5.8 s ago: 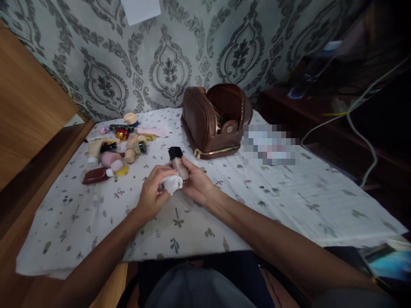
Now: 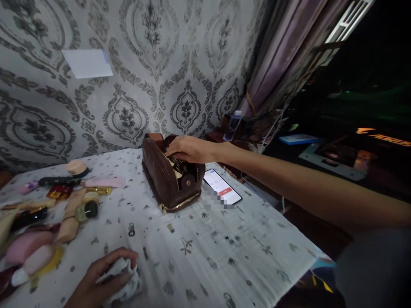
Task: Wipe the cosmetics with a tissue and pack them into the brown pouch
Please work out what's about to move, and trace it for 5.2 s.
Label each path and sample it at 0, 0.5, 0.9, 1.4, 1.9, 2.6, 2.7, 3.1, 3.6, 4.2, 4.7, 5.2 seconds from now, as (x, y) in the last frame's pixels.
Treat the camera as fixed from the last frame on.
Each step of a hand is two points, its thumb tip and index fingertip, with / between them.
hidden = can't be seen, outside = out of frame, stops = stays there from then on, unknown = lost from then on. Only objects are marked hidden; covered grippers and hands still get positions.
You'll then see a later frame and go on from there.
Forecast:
white tissue: hidden (116, 264) (103, 257) hidden hidden hidden hidden hidden (93, 256) (101, 263) (106, 269) (94, 266)
dark red bottle with white cap: (6, 281) (6, 281) (6, 281) (6, 281) (6, 281) (5, 292) (2, 299) outside (118, 253) (119, 252) (122, 248) (116, 263)
right hand: (174, 157)/(168, 163) (184, 209)/(175, 203) (137, 286)/(128, 278) (110, 295)/(98, 299) (109, 298)/(95, 304) (111, 296)/(98, 303) (110, 297)/(98, 303) (106, 306)/(94, 293) (111, 286)/(116, 257) (114, 267)/(123, 253) (118, 259)/(123, 246) (111, 277)/(119, 238)

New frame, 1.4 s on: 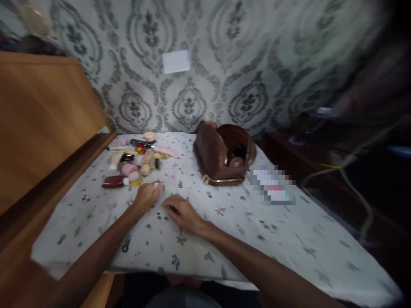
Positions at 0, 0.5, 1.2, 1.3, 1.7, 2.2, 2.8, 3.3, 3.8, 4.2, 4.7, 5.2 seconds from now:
white tissue: hidden hidden hidden hidden hidden (165, 183) (166, 190) (167, 196) (164, 188) (173, 188) (171, 185) (173, 189)
dark red bottle with white cap: (115, 181) (115, 181) (117, 188) (116, 190) (129, 199) (175, 191) (174, 192) (175, 191) (172, 196) (172, 201) (170, 203) (171, 205)
left hand: (162, 183)/(158, 195) (132, 174)/(135, 170) (117, 178)/(116, 182) (115, 181)/(116, 185) (129, 188)/(131, 192) (174, 178)/(173, 184) (171, 183)/(172, 184) (176, 200)/(173, 181) (167, 180)/(169, 181) (175, 176)/(173, 186) (174, 178)/(167, 188) (183, 188)/(175, 191)
right hand: (167, 210)/(160, 208) (167, 210)/(160, 209) (167, 211)/(161, 210) (167, 211)/(161, 210) (165, 213)/(159, 204) (175, 198)/(176, 189) (177, 191)/(179, 191) (178, 189)/(179, 188) (174, 196)/(178, 181) (169, 208)/(173, 187) (167, 211)/(169, 204) (166, 212)/(169, 213)

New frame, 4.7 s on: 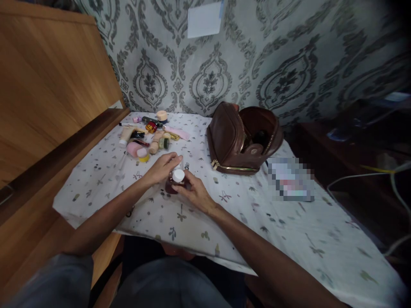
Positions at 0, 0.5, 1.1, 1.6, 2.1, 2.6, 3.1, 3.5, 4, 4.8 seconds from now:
white tissue: (179, 163) (181, 167) (158, 180) (165, 181) (171, 167) (171, 169) (170, 180) (174, 188) (172, 181) (175, 171)
dark red bottle with white cap: (176, 181) (177, 183) (179, 181) (179, 181) (180, 181) (181, 176) (186, 171) (182, 173) (181, 170) (183, 174)
left hand: (183, 156)/(174, 165) (190, 167)/(183, 169) (168, 179)/(171, 178) (176, 163)/(175, 158) (177, 170)/(179, 168) (174, 170)/(178, 164) (176, 175)/(182, 175) (170, 167)/(184, 173) (171, 167)/(171, 165) (176, 169)/(178, 170)
right hand: (172, 186)/(174, 181) (171, 188)/(174, 189) (176, 179)/(178, 181) (176, 180)/(178, 180) (178, 178)/(177, 172) (183, 174)/(181, 165) (190, 166)/(190, 160) (184, 172)/(184, 163) (188, 167)/(188, 162) (179, 178)/(182, 166)

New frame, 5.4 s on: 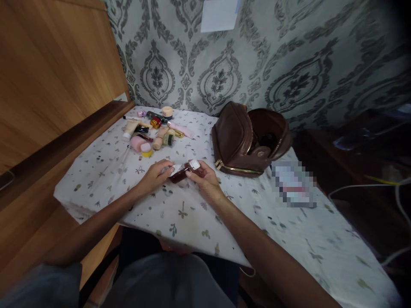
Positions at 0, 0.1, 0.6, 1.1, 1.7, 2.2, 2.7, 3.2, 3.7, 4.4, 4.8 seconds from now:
white tissue: (176, 169) (173, 172) (174, 177) (173, 173) (180, 165) (171, 175) stops
left hand: (175, 168)/(176, 171) (173, 170)/(176, 170) (177, 182)/(181, 167) (178, 175)/(179, 172) (186, 162)/(184, 168) (179, 172)/(182, 172) stops
right hand: (186, 172)/(189, 163) (186, 171)/(190, 165) (189, 171)/(190, 162) (193, 167)/(192, 156) (193, 167)/(193, 158) stops

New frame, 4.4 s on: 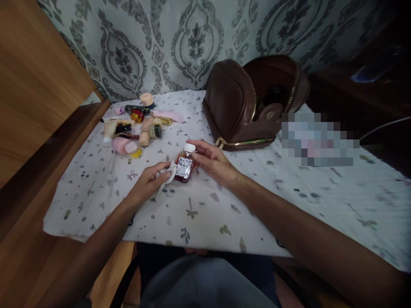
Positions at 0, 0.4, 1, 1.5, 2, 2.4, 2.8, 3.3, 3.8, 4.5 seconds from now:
white tissue: (168, 174) (168, 173) (168, 173) (169, 172) (183, 165) (175, 168) (168, 165) (167, 162) (170, 171) hidden
dark red bottle with white cap: (184, 164) (185, 165) (185, 165) (186, 167) (188, 169) (189, 163) (184, 161) (185, 157) (184, 157) (295, 68)
left hand: (174, 171)/(178, 164) (174, 172)/(177, 164) (174, 172)/(176, 164) (173, 171)/(177, 165) (186, 166)/(187, 157) (180, 176)/(179, 156) (174, 167)/(170, 165) (171, 164)/(166, 171) (173, 173)/(170, 176) (179, 166)/(179, 165)
right hand: (190, 154)/(186, 143) (191, 154)/(185, 143) (190, 154)/(184, 143) (192, 151)/(186, 145) (189, 151)/(195, 154) (190, 147)/(201, 156) (193, 148)/(192, 150) (193, 147)/(195, 152) (195, 146)/(197, 149) (303, 42)/(307, 52)

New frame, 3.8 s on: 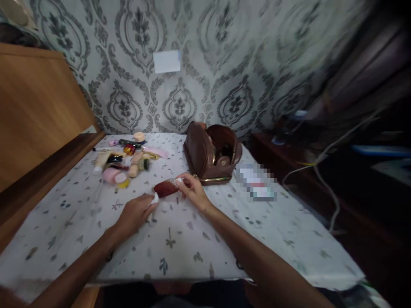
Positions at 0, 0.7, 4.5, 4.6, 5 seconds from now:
dark red bottle with white cap: (167, 188) (230, 141) hidden hidden hidden
left hand: (157, 201)/(154, 204) (163, 196)/(162, 194) (160, 199)/(159, 197) unknown
right hand: (175, 180)/(177, 182) (231, 131)/(235, 135) (230, 163)/(233, 165) (230, 163)/(233, 165) (236, 164)/(226, 158)

